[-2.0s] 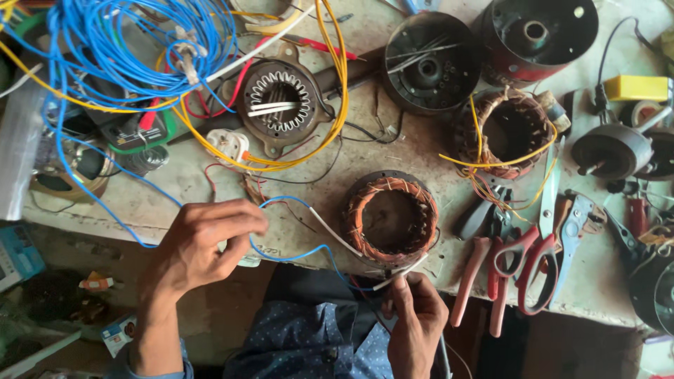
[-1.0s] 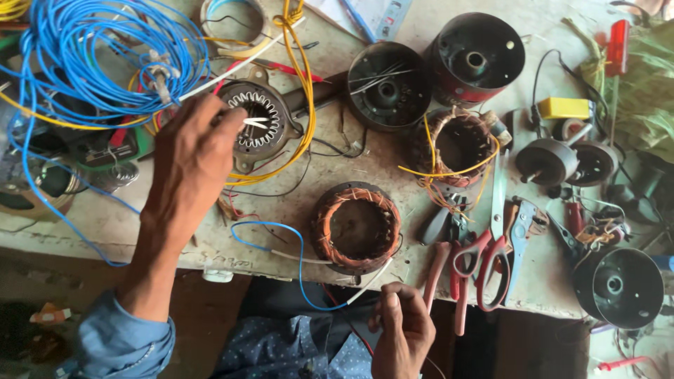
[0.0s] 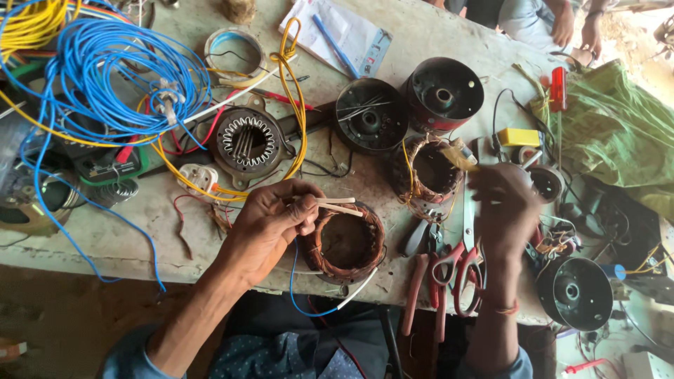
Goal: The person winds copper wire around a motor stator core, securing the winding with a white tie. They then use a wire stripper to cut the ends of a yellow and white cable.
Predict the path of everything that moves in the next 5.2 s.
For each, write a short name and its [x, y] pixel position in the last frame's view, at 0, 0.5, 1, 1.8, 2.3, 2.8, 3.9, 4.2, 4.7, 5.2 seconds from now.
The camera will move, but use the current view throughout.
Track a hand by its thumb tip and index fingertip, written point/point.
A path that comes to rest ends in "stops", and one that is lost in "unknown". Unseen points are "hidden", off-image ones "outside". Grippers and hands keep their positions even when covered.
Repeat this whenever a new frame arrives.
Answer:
pair of white insulating sleeves: [335, 205] [344, 220] [352, 241] [352, 244] [354, 244] [357, 246] [344, 239] [347, 241] [347, 243] [348, 248]
short yellow wire: [455, 160] [421, 276] [397, 270] [394, 268] [392, 268] [382, 278] [382, 276] [382, 280] [387, 292] [381, 290]
left hand: [309, 201]/[319, 201] [318, 212]/[326, 216] [330, 233]/[330, 229] [330, 237]/[331, 231] [336, 238]/[333, 230] [338, 239]/[337, 230] [323, 235]/[324, 224] [325, 238]/[327, 229] [325, 238]/[326, 231] [325, 243]/[327, 237]
right hand: [484, 175]/[477, 168] [475, 285]/[478, 245] [418, 262]/[420, 251] [415, 264]/[419, 253] [399, 273]/[408, 237] [392, 265]/[406, 234] [438, 250]/[450, 242] [432, 237]/[436, 228] [436, 295]/[439, 286] [423, 288]/[426, 276]

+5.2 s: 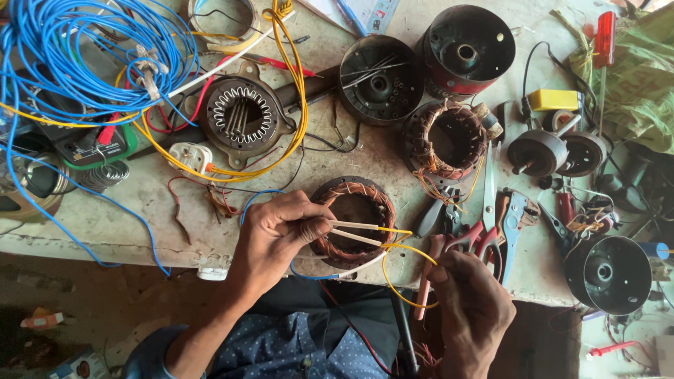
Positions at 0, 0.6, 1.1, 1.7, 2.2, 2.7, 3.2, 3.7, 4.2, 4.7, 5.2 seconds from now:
pair of white insulating sleeves: [355, 231] [355, 231] [357, 229] [355, 243] [366, 251] [373, 261] [367, 263] [376, 264] [381, 267] [369, 293] [353, 292]
short yellow wire: [391, 276] [389, 277] [388, 270] [407, 253] [419, 248] [389, 315] [393, 304] [391, 281] [425, 246] [342, 292] [373, 296]
left hand: [330, 225]/[332, 219] [329, 226]/[331, 220] [333, 226]/[335, 218] [333, 238]/[333, 223] [345, 247]/[346, 232] [352, 255]/[354, 241] [356, 270]/[356, 248] [335, 259]/[334, 241] [316, 255]/[318, 244] [310, 289]/[312, 278] [375, 313]/[377, 289]
right hand: [437, 272]/[441, 259] [436, 274]/[440, 261] [430, 270]/[434, 262] [424, 289]/[417, 261] [404, 279]/[410, 265] [384, 283]/[406, 251] [390, 278]/[402, 254] [409, 277]/[418, 264] [423, 287]/[427, 274] [426, 325]/[433, 295] [358, 314]/[364, 308]

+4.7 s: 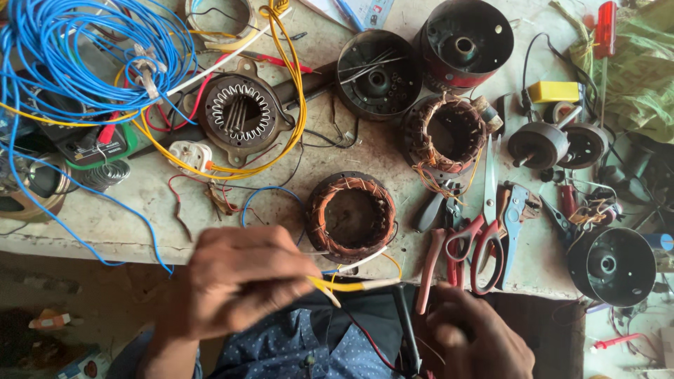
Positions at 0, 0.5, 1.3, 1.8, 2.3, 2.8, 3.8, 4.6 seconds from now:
pair of white insulating sleeves: [369, 286] [353, 286] [330, 285] [252, 272] hidden hidden hidden hidden
short yellow wire: [342, 285] [373, 290] [340, 258] [264, 218] [202, 211] [254, 222] [250, 227] [221, 206]
blue and orange wire stripper: [513, 216] [513, 216] [513, 216] [513, 216] [590, 226] [476, 270] [457, 248] [389, 284]
left hand: [310, 283]/[312, 272] [375, 306]/[377, 282] [330, 230]/[343, 230] [235, 168]/[267, 172] [347, 196]/[346, 184] [405, 318]/[385, 274] [365, 335]/[374, 276] [324, 241]/[342, 222]
right hand: [428, 319]/[434, 289] [359, 309]/[365, 302] [485, 252]/[497, 243] [505, 250]/[520, 231] [577, 251]/[596, 238] [484, 305]/[487, 274] [395, 302]/[426, 228] [370, 364]/[354, 274]

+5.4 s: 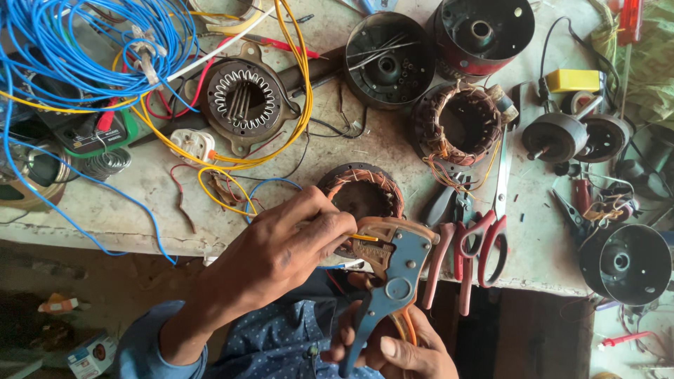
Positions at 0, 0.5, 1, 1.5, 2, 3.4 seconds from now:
short yellow wire: [226, 195] [229, 196] [223, 189] [207, 201] [203, 202] [213, 199]
blue and orange wire stripper: [397, 284] [415, 275] [451, 269] [393, 283] [397, 286] [474, 277]
left hand: [336, 243]/[349, 224] [339, 249]/[362, 219] [332, 224]/[350, 211] [346, 236]/[356, 214] [348, 244]/[356, 218] [332, 225]/[344, 204]
right hand: [384, 341]/[354, 277] [414, 330]/[379, 281] [441, 300]/[427, 259] [369, 332]/[355, 279] [377, 328]/[357, 283] [467, 328]/[455, 263]

